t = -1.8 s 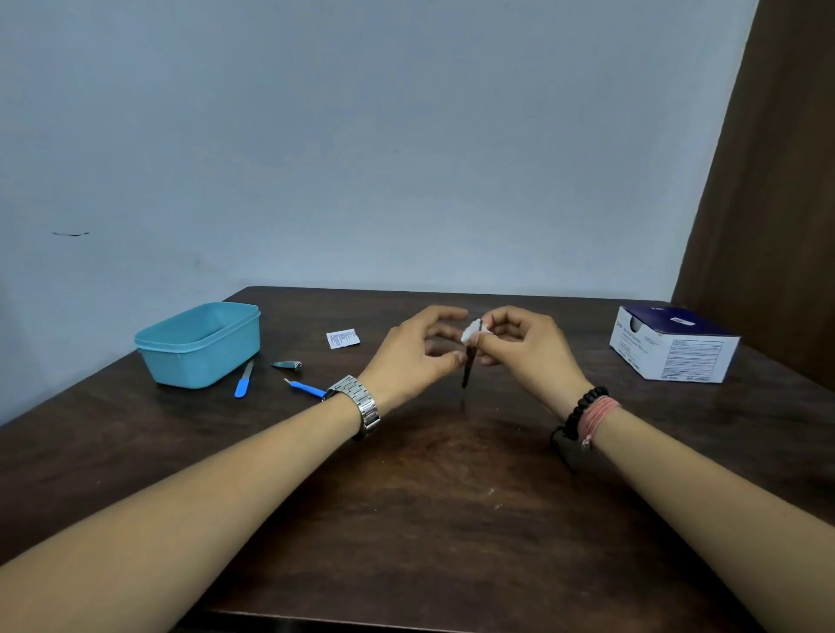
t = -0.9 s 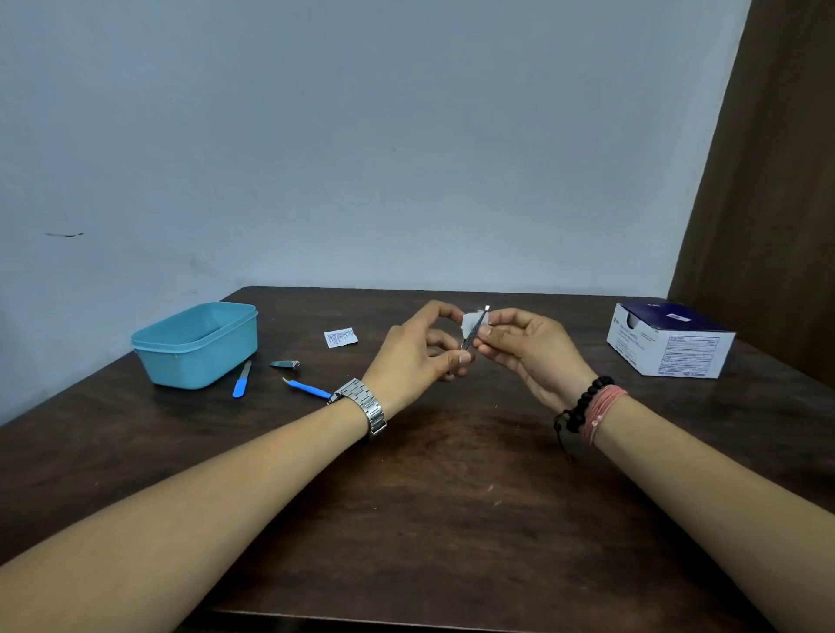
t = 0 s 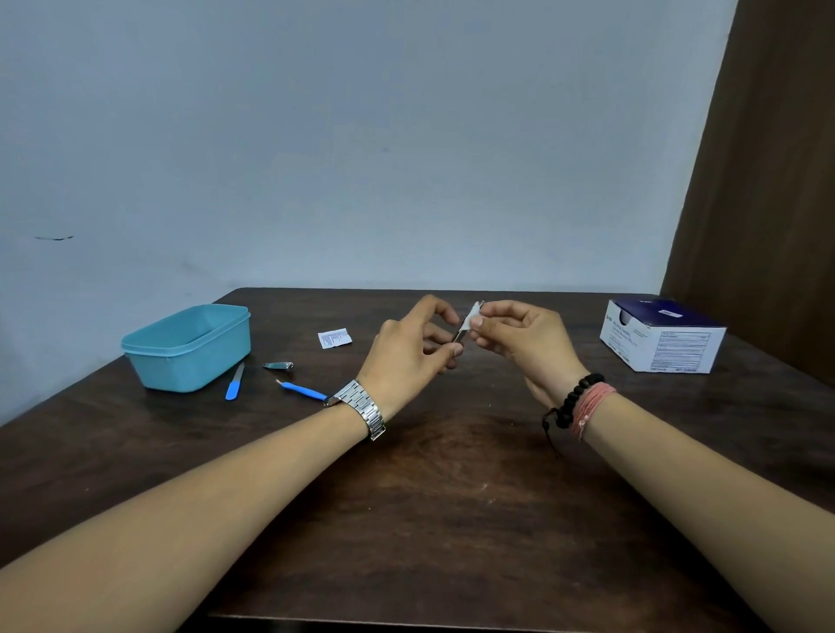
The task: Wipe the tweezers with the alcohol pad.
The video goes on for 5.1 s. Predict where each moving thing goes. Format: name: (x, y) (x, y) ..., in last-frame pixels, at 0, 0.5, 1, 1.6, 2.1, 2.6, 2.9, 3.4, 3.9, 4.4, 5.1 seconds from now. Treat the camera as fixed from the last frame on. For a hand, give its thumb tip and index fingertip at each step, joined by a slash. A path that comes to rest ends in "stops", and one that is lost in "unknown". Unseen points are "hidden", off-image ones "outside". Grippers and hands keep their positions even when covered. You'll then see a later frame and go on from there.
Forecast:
white alcohol pad: (472, 317) (473, 317) (470, 324) (465, 327) (487, 309) (480, 314) (469, 323) (491, 303) (499, 297) (491, 301) (461, 336)
left hand: (461, 344)/(454, 325) (459, 344)/(451, 321) (458, 343)/(450, 318) (451, 340)/(452, 320) (453, 348)/(463, 337) (453, 346)/(459, 349) (451, 344)/(458, 352) (441, 339)/(452, 359) stops
right hand: (472, 321)/(478, 316) (476, 319)/(481, 317) (472, 324)/(497, 312) (462, 329)/(491, 318) (484, 310)/(517, 299) (478, 315)/(508, 303) (468, 326)/(497, 312) (492, 304)/(516, 294) (500, 299)/(513, 290) (494, 305)/(502, 295) (462, 340)/(474, 313)

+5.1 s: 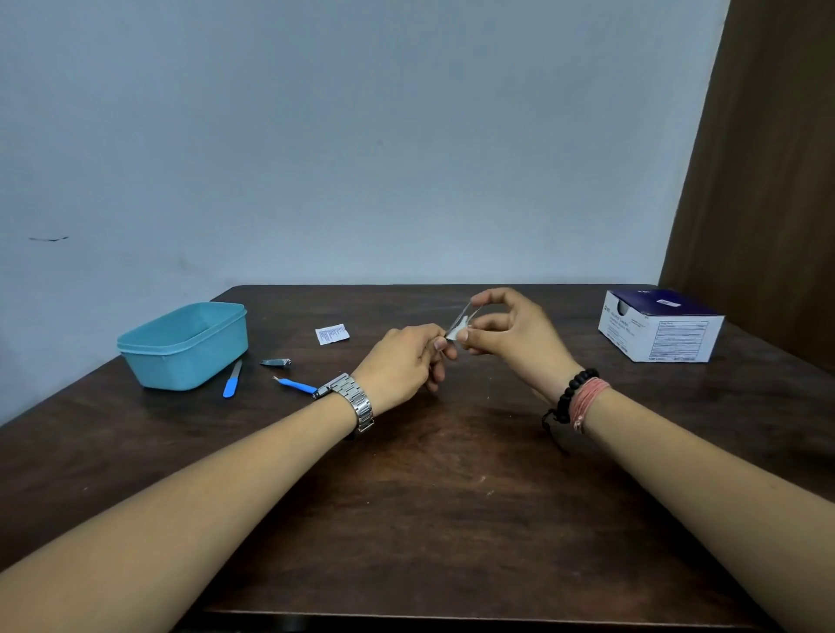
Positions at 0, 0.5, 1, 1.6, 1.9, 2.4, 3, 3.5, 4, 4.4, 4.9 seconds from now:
white alcohol pad: (458, 329) (461, 323) (460, 323) (465, 316) (461, 319) (454, 324) (444, 320) (448, 315) (449, 321) (449, 319) (429, 297)
left hand: (440, 333)/(451, 356) (436, 333)/(455, 353) (448, 330)/(454, 353) (449, 333)/(455, 354) (447, 330)/(453, 318) (442, 316)/(447, 316) (444, 325)/(439, 323) (452, 317)/(444, 320) (454, 320)/(448, 326) (452, 318)/(448, 322) (434, 301)/(432, 308)
right hand: (459, 333)/(471, 306) (461, 329)/(468, 320) (456, 325)/(458, 325) (461, 323)/(464, 317) (461, 318)/(465, 316) (451, 331)/(461, 326) (457, 332)/(464, 322) (443, 343)/(456, 335) (444, 338)/(458, 330) (448, 338)/(460, 330) (444, 346)/(455, 338)

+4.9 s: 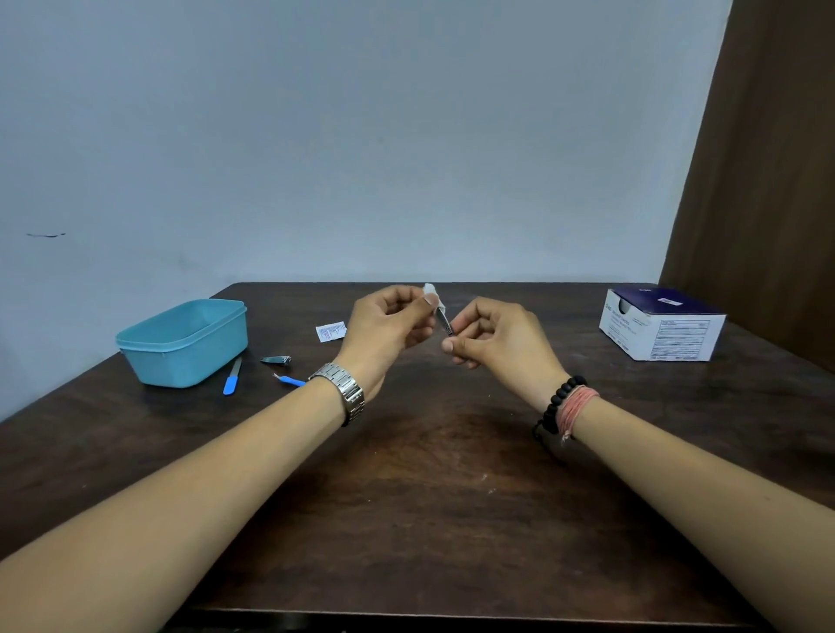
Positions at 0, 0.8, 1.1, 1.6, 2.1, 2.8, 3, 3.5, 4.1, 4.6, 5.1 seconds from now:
metal tweezers: (445, 321) (447, 314) (441, 318) (446, 324) (462, 322) (456, 329) (460, 330) (463, 334) (461, 332) stops
white alcohol pad: (431, 295) (450, 324) (432, 305) (444, 316) (466, 312) (475, 309) (469, 321) (470, 325) (480, 312) (473, 320) (473, 311)
left hand: (435, 299)/(433, 305) (454, 324)/(445, 323) (437, 309)/(426, 294) (451, 318)/(443, 316) (458, 346)/(457, 338) (444, 344)/(455, 346) (447, 346)/(459, 349) (448, 347)/(462, 353) (445, 341)/(461, 351) (441, 333)/(455, 355) (442, 335)/(456, 356)
right hand: (445, 344)/(456, 336) (450, 339)/(452, 319) (445, 343)/(446, 320) (441, 336)/(446, 322) (458, 318)/(470, 316) (476, 308)/(478, 312) (468, 316)/(480, 323) (473, 323)/(484, 321) (480, 315)/(485, 306) (470, 321)/(477, 303) (479, 315)/(472, 302)

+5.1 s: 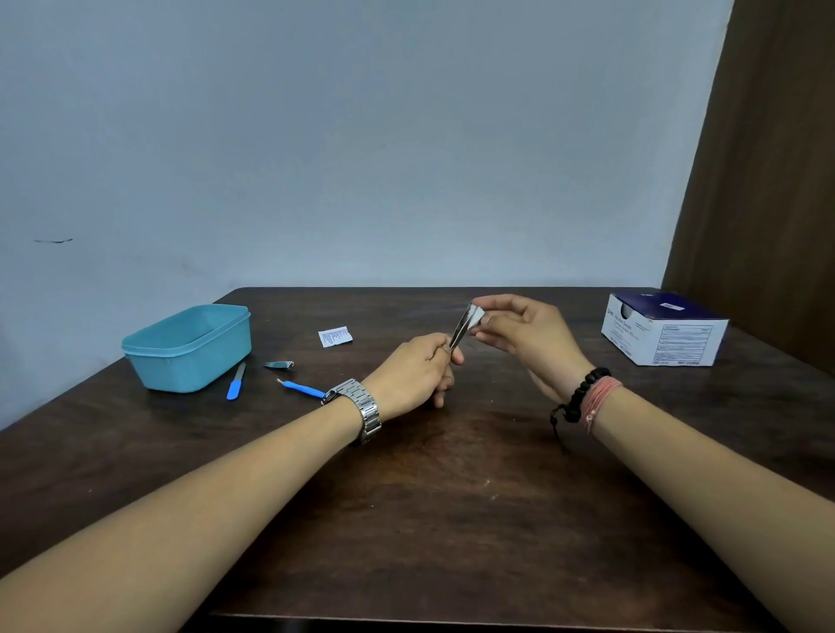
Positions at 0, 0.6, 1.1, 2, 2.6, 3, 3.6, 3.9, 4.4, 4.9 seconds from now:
white alcohol pad: (475, 316) (490, 325) (487, 320) (477, 311) (462, 330) (478, 311) (476, 311) (478, 314) (472, 313) (467, 327)
right hand: (481, 320)/(475, 307) (495, 320)/(492, 309) (489, 320)/(492, 306) (490, 317)/(484, 298) (465, 326)/(481, 301) (477, 309)/(499, 288) (475, 312)/(487, 289) (479, 314)/(485, 292) (475, 313)/(480, 289) (470, 329)/(471, 305)

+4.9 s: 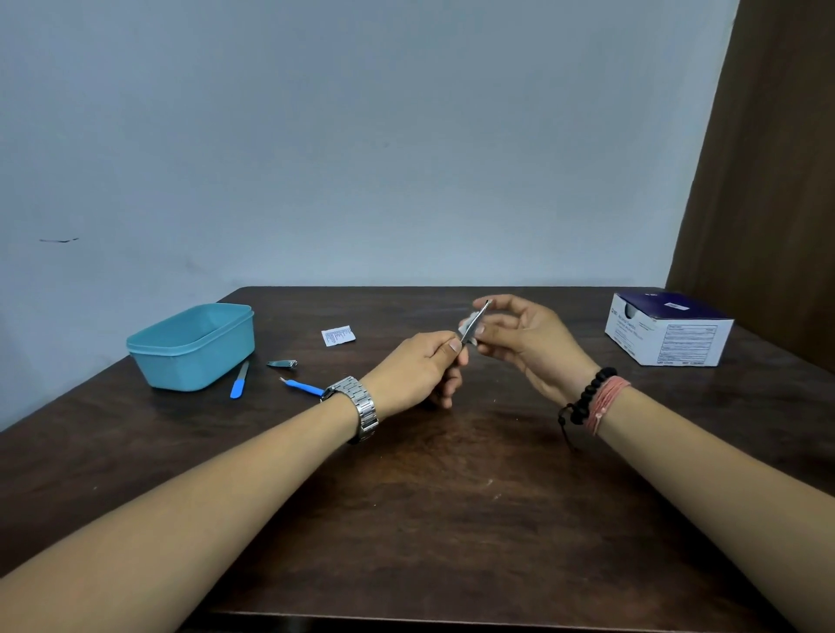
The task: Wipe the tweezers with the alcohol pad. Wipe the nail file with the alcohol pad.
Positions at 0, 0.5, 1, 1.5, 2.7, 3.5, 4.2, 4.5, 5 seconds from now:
metal tweezers: (468, 333) (465, 326) (463, 326) (463, 325) (456, 340) (319, 266) hidden hidden hidden
white alcohol pad: (470, 326) (476, 314) (472, 310) (465, 321) (468, 324) (459, 330) (462, 342) (458, 344) (455, 346)
left hand: (456, 336)/(460, 366) (463, 336)/(455, 364) (463, 329)/(455, 370) (464, 328)/(456, 369) (463, 332)/(457, 319) (325, 273)/(320, 257) (196, 332)/(210, 332) (204, 316)/(212, 317) (232, 368)/(254, 368)
right hand: (472, 329)/(474, 304) (477, 313)/(478, 290) (476, 314)/(479, 288) (466, 329)/(468, 303) (463, 321)/(469, 311) (468, 328)/(464, 321) (458, 330)/(459, 334) (453, 332)/(454, 336) (451, 334)/(452, 336)

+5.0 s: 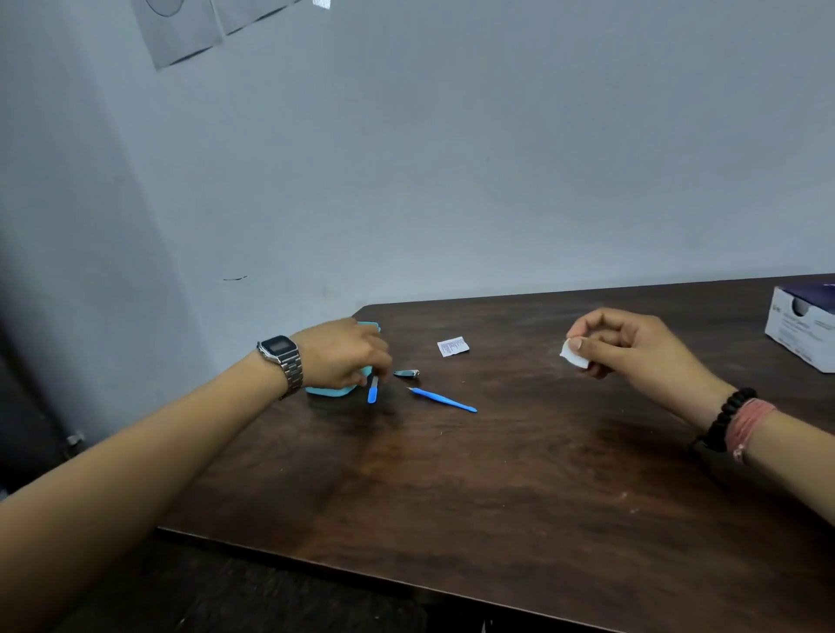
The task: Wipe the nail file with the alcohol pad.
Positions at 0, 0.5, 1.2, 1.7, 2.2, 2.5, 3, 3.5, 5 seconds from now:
white alcohol pad: (574, 354) (571, 354) (568, 347) (585, 338) (574, 338) (582, 335) (584, 331) (588, 332) (581, 335)
blue-handled nail file: (373, 388) (388, 395) (426, 386) (554, 329) (564, 362) (573, 355) (573, 350) (579, 352) (578, 344)
left hand: (368, 376)/(384, 376) (396, 387)/(399, 392) (421, 383)/(432, 387) (557, 307)/(559, 290) (565, 340)/(557, 329) (568, 344)/(566, 334) (576, 357)/(570, 356) (584, 359)/(573, 359) (583, 353)/(573, 356)
right hand: (568, 342)/(570, 344) (567, 344)/(567, 345) (572, 345)/(561, 336) (587, 334)/(591, 334) (572, 348)/(567, 335) (580, 340)/(582, 334) (588, 331)/(583, 328) (584, 333)/(587, 314) (577, 336)/(583, 308)

